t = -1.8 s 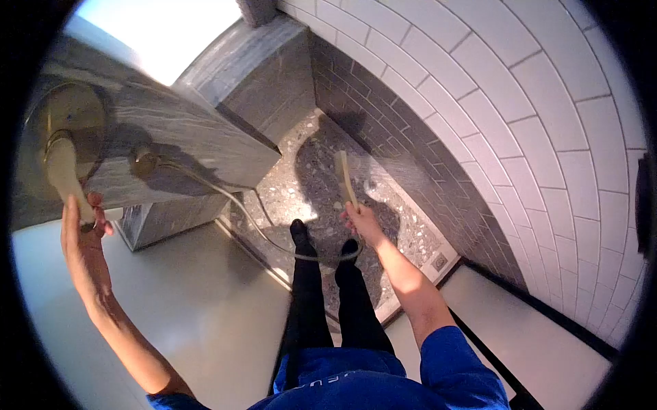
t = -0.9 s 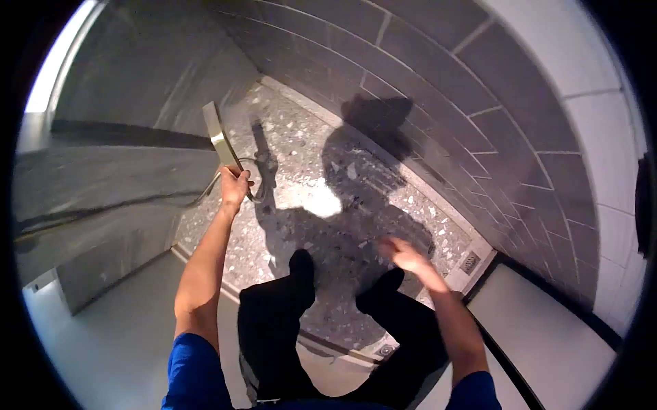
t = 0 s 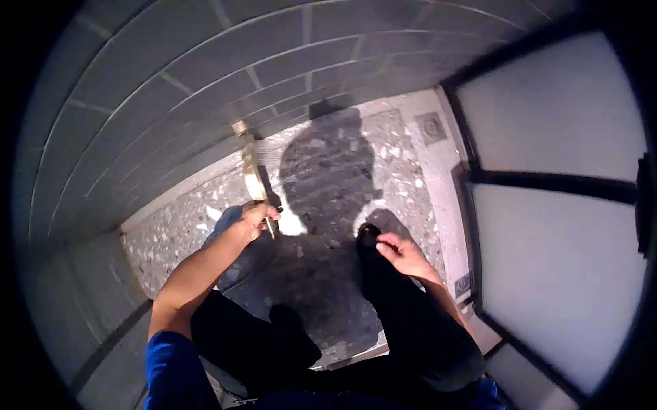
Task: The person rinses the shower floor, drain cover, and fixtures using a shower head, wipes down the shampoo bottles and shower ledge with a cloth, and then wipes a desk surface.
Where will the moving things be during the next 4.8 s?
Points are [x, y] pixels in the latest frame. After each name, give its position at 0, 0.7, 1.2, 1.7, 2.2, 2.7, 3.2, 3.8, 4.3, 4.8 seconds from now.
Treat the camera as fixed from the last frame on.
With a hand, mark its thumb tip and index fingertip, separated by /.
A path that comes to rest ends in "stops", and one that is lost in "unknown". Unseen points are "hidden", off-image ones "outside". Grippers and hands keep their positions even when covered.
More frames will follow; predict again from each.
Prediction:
brass handheld shower head: [251, 169] [377, 105] [387, 120] [437, 132] [452, 158] [399, 132] [446, 160] [423, 141] [410, 129] [443, 156]
round slotted metal drain cover: [431, 127] [431, 127] [431, 127] [439, 129] [432, 142] [399, 140] [429, 133] [421, 155] [415, 140] [415, 140]
left hand: [274, 211]/[271, 206] [380, 159]/[374, 146] [382, 164]/[379, 152] [419, 163]/[418, 154] [427, 174]/[424, 164] [389, 169]/[386, 161] [422, 177]/[416, 169] [413, 175]/[408, 168] [401, 163]/[394, 157] [417, 170]/[412, 161]
right hand: [379, 247]/[378, 241] [510, 171]/[516, 158] [435, 155]/[437, 153] [428, 136]/[427, 131] [448, 140]/[439, 133] [391, 148]/[413, 125] [438, 139]/[435, 135] [426, 144]/[423, 143] [422, 117]/[422, 124] [424, 138]/[429, 133]

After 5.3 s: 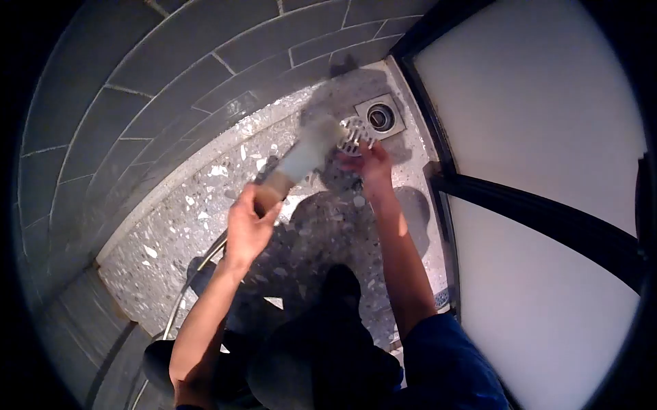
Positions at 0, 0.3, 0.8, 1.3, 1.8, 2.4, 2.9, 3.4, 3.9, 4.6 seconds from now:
brass handheld shower head: [300, 161] [329, 174] [214, 170] [367, 148] [198, 192] [124, 255] [222, 208] [395, 293] [431, 302] [435, 320]
round slotted metal drain cover: [355, 135] [337, 148] [366, 162] [384, 230] [379, 123] [381, 116] stops
round slotted metal drain cover: [441, 300] [441, 300] [441, 300] [441, 300] [441, 300] [441, 300] [441, 300] [441, 300] [441, 300] [420, 311]
left hand: [279, 205]/[266, 198] [312, 217]/[293, 205] [225, 212]/[212, 215] [349, 190]/[333, 180] [198, 234]/[186, 230] [145, 273]/[145, 276] [221, 250]/[214, 245] [361, 305]/[357, 294] [397, 320]/[397, 309] [406, 323]/[412, 315]
right hand: [360, 143]/[357, 139] [354, 159]/[344, 153] [376, 165]/[376, 164] [396, 231]/[395, 225] [389, 137]/[399, 126] [360, 146]/[370, 128] [385, 271]/[391, 265] [399, 360]/[401, 358] [424, 327]/[428, 328] [432, 300]/[432, 296]

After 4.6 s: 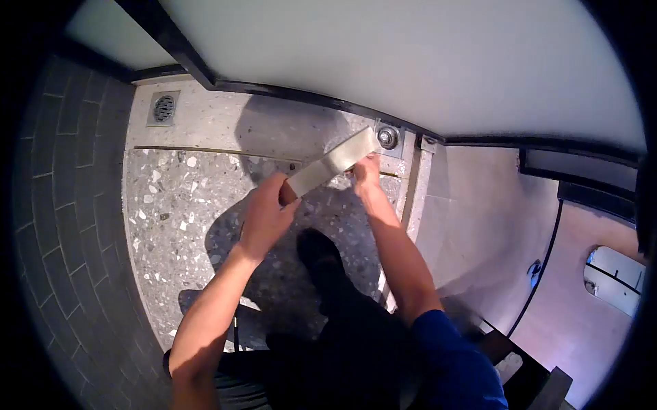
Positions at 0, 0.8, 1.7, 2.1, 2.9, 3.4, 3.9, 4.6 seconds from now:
brass handheld shower head: [331, 164] [278, 143] [326, 180] [332, 205] [286, 179] [332, 177] [307, 170] [305, 178]
round slotted metal drain cover: [350, 170] [333, 173] [343, 182] stops
left hand: [296, 200]/[288, 187] [280, 196]/[270, 193] [304, 223]/[295, 214] [305, 237]/[297, 230] [273, 225]/[261, 217] [303, 220]/[292, 206] [289, 215]/[275, 206] [289, 220]/[281, 212]
right hand: [350, 148]/[348, 144] [349, 169]/[346, 181] [353, 172]/[348, 168] [346, 178]/[351, 169] [350, 166]/[349, 167] [371, 161]/[366, 161] [386, 141]/[389, 140] [372, 139]/[383, 131]

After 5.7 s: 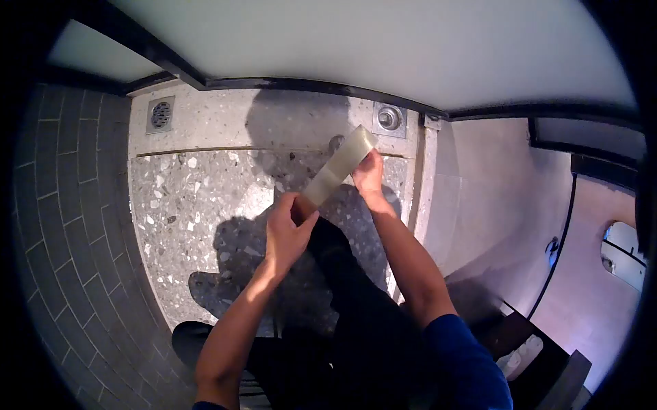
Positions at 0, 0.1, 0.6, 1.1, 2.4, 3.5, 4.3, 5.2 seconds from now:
brass handheld shower head: [336, 169] [342, 170] [393, 226] [400, 231] [142, 193] [204, 186] [223, 182] [106, 375]
round slotted metal drain cover: hidden hidden [352, 197] [390, 243] [394, 159] [389, 119] stops
left hand: [315, 214]/[303, 198] [319, 213]/[307, 198] [353, 231]/[356, 220] [368, 233]/[372, 226] [176, 219]/[170, 227] [219, 227]/[208, 229] [233, 309]/[214, 281] unknown
right hand: [349, 154]/[352, 145] [352, 156]/[352, 147] [369, 207]/[364, 203] [401, 249]/[393, 247] [403, 171]/[404, 173] [345, 150]/[349, 141] [232, 202]/[223, 218] [128, 397]/[113, 377]

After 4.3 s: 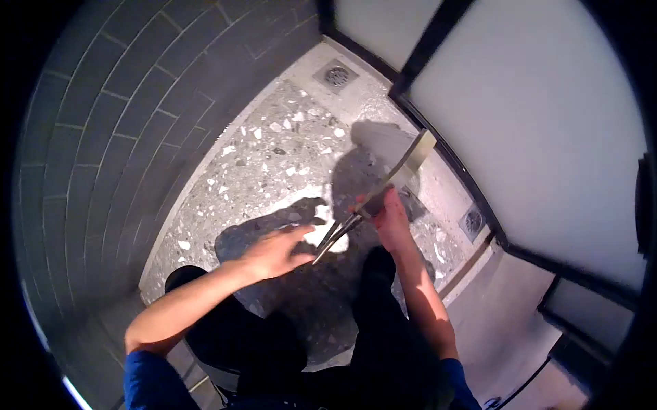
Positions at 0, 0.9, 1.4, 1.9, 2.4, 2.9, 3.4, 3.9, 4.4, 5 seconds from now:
brass handheld shower head: [400, 172] [123, 190] [60, 295] outside outside outside outside outside outside [198, 405]
right hand: [395, 189]/[371, 193] [152, 241]/[158, 201] [65, 330]/[55, 296] outside/[115, 399] outside outside outside outside outside [208, 393]/[198, 388]

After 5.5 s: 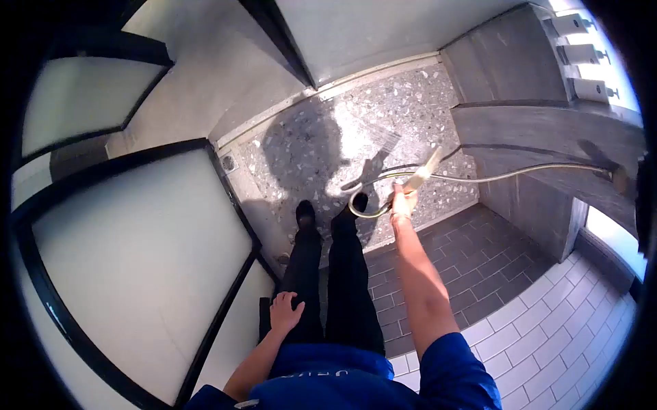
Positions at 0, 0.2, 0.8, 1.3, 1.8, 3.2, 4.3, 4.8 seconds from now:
brass handheld shower head: [422, 172] [462, 163] [507, 228] [471, 290] [423, 314] hidden hidden hidden
left hand: [302, 305]/[295, 296] [302, 302]/[294, 293] [359, 223]/[357, 220] unknown
right hand: [396, 182]/[403, 186] [431, 168]/[438, 174] [485, 221]/[486, 229] [455, 284]/[453, 289] [408, 311]/[406, 318] unknown

